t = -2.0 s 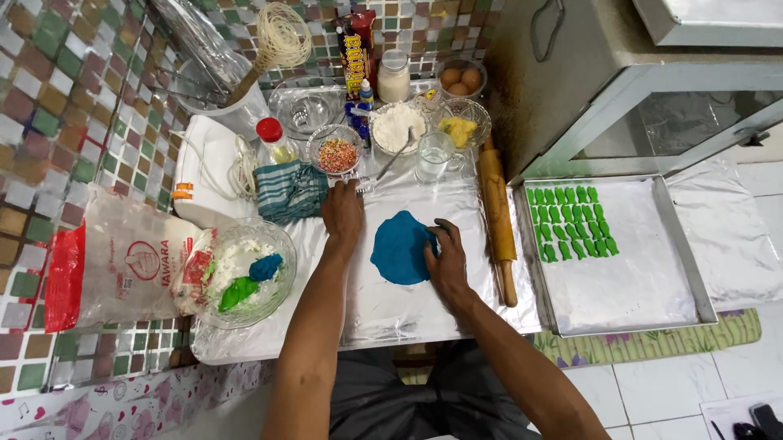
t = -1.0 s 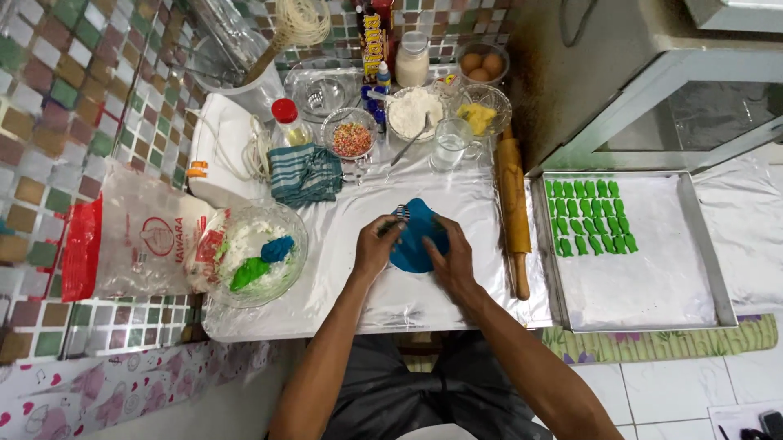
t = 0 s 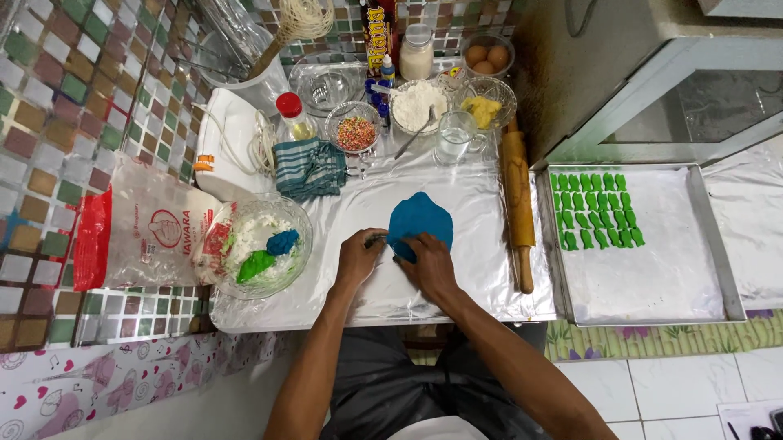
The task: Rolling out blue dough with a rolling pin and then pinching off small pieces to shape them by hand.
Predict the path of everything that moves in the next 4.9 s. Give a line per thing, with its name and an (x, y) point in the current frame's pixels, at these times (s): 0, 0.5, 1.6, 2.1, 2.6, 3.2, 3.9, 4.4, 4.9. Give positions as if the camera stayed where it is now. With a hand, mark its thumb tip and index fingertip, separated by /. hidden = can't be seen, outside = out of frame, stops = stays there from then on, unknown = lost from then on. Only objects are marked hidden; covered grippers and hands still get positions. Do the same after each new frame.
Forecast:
small leaf-shaped metal cookie cutter: (407, 248) (408, 250) (415, 260) (414, 256) (415, 255) (412, 252) (410, 251) (423, 233) (456, 233)
left hand: (382, 242)/(389, 232) (388, 248)/(396, 240) (391, 250)/(395, 244) (392, 250)/(395, 245) (394, 247)/(396, 244) (395, 248)/(396, 244) (390, 243)/(391, 240) (388, 244)/(391, 240) (401, 268)/(403, 255)
right hand: (402, 259)/(402, 243) (403, 262)/(403, 242) (413, 263)/(409, 256) (412, 262)/(408, 250) (414, 259)/(408, 253) (412, 258)/(411, 258) (410, 265)/(407, 244) (418, 241)/(421, 225) (451, 240)/(456, 227)

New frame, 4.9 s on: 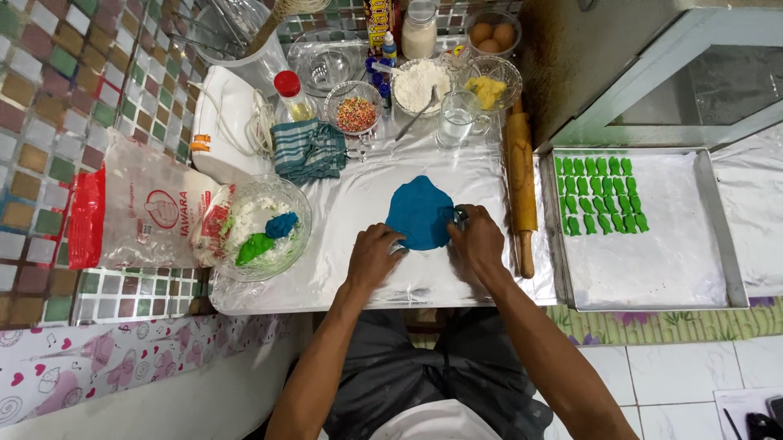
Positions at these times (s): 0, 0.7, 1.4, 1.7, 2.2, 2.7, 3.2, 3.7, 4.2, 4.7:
small leaf-shaped metal cookie cutter: (458, 218) (454, 226) (446, 229) (426, 234) (414, 239) (412, 238) stops
left hand: (401, 253)/(404, 239) (407, 247)/(409, 242) (408, 251)/(408, 248) (403, 240)/(389, 212) (390, 241)/(390, 218) (389, 239)/(393, 223) (392, 236)/(391, 224) (399, 232)/(365, 199) stops
right hand: (452, 225)/(457, 211) (450, 233)/(456, 218) (445, 235)/(450, 219) (428, 243)/(430, 222) (412, 249)/(411, 231) (412, 249)/(406, 230) (411, 247)/(405, 231) (409, 241)/(413, 235) stops

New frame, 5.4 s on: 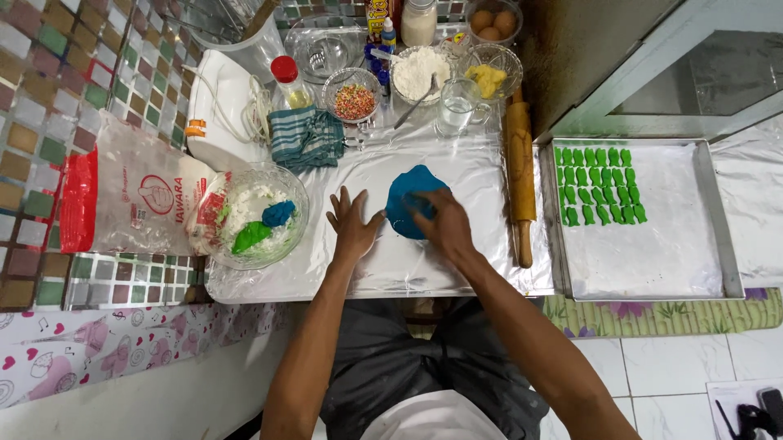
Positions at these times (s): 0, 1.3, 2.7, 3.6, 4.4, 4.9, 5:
small leaf-shaped metal cookie cutter: (418, 205) (443, 206) (440, 213) stops
left hand: (385, 211)/(364, 191) (404, 235)/(407, 232) (396, 234)/(398, 232) (393, 229)/(396, 214) (409, 236)/(399, 226) (403, 239)/(402, 231) (406, 239)/(404, 232)
right hand: (410, 212)/(413, 197) (437, 208)/(441, 197) (432, 224)/(439, 208) stops

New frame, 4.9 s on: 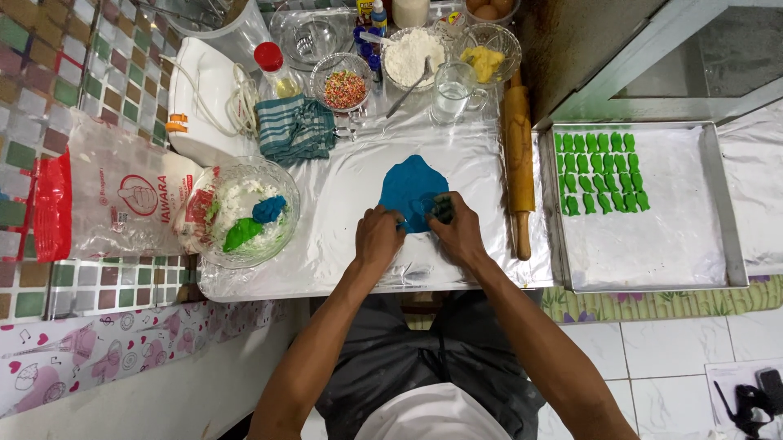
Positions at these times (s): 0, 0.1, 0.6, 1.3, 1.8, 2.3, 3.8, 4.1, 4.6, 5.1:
small leaf-shaped metal cookie cutter: (438, 208) (439, 208) (437, 211) (431, 217) (424, 215) (427, 217) (536, 194) (580, 189) (590, 206) (589, 218)
small ridged metal cookie cutter: hidden hidden hidden (373, 216) (386, 216) (391, 207) (354, 190) stops
small cut-out piece of blue dough: hidden hidden (396, 225) (381, 214) (405, 214) (415, 216) (524, 189) (569, 187) (582, 206) (582, 218)
left hand: (400, 231)/(399, 223) (403, 232)/(400, 224) (398, 228)/(401, 222) (395, 218)/(387, 201) (405, 223)/(405, 203) (404, 208)/(405, 183) (360, 190)/(361, 178) stops
right hand: (429, 216)/(437, 201) (428, 216)/(437, 202) (428, 220)/(436, 202) (424, 225)/(428, 205) (412, 221)/(407, 205) (421, 216)/(415, 213) (526, 194)/(527, 187) (571, 190)/(573, 183) (584, 210)/(586, 204) (585, 221)/(586, 216)

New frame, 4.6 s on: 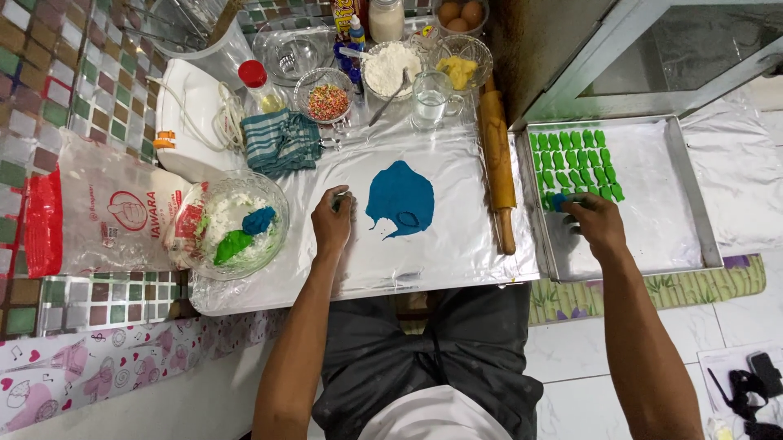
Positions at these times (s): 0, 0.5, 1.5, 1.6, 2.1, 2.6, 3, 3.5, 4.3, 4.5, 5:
small leaf-shaped metal cookie cutter: (568, 202) (568, 213) (556, 218) (555, 217) (559, 214) (569, 180) (459, 200) (411, 218) stops
small ridged metal cookie cutter: (340, 199) (340, 198) (341, 200) (342, 200) (341, 201) (347, 201) (363, 212) stops
small cut-out piece of blue dough: (559, 202) (560, 213) (549, 218) stops
left hand: (346, 196)/(346, 186) (349, 197)/(351, 187) (346, 200)/(350, 189) (347, 199)/(350, 189) (346, 200)/(350, 189) (353, 202)/(356, 191) (372, 212)/(373, 199) (363, 208)/(367, 195) stops
right hand: (562, 205)/(564, 200) (564, 216)/(564, 211) (548, 221)/(553, 216) (549, 218)/(554, 214) (551, 222)/(556, 211) (555, 182)/(559, 174) (452, 212)/(450, 197) (409, 229)/(410, 210) (410, 228)/(411, 206) (408, 228)/(411, 209) (407, 221)/(413, 206)

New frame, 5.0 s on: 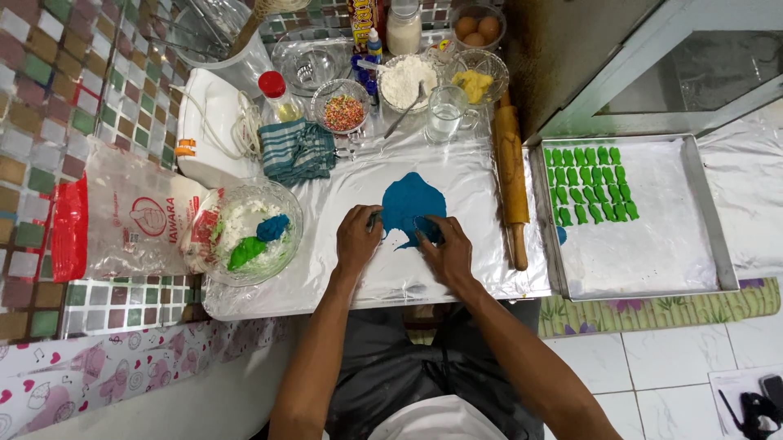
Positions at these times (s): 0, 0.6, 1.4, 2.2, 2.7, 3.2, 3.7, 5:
left hand: (377, 220)/(382, 208) (378, 218)/(381, 208) (378, 218)/(380, 208) (379, 218)/(382, 209) (379, 218)/(381, 209) (379, 219)/(382, 210) (385, 218)/(387, 209) (407, 237)/(397, 235)
right hand: (420, 232)/(428, 217) (424, 232)/(429, 215) (423, 234)/(429, 218) (420, 244)/(419, 227) (427, 247)/(420, 228) (429, 246)/(421, 229) (431, 241)/(424, 218) (431, 234)/(428, 230)

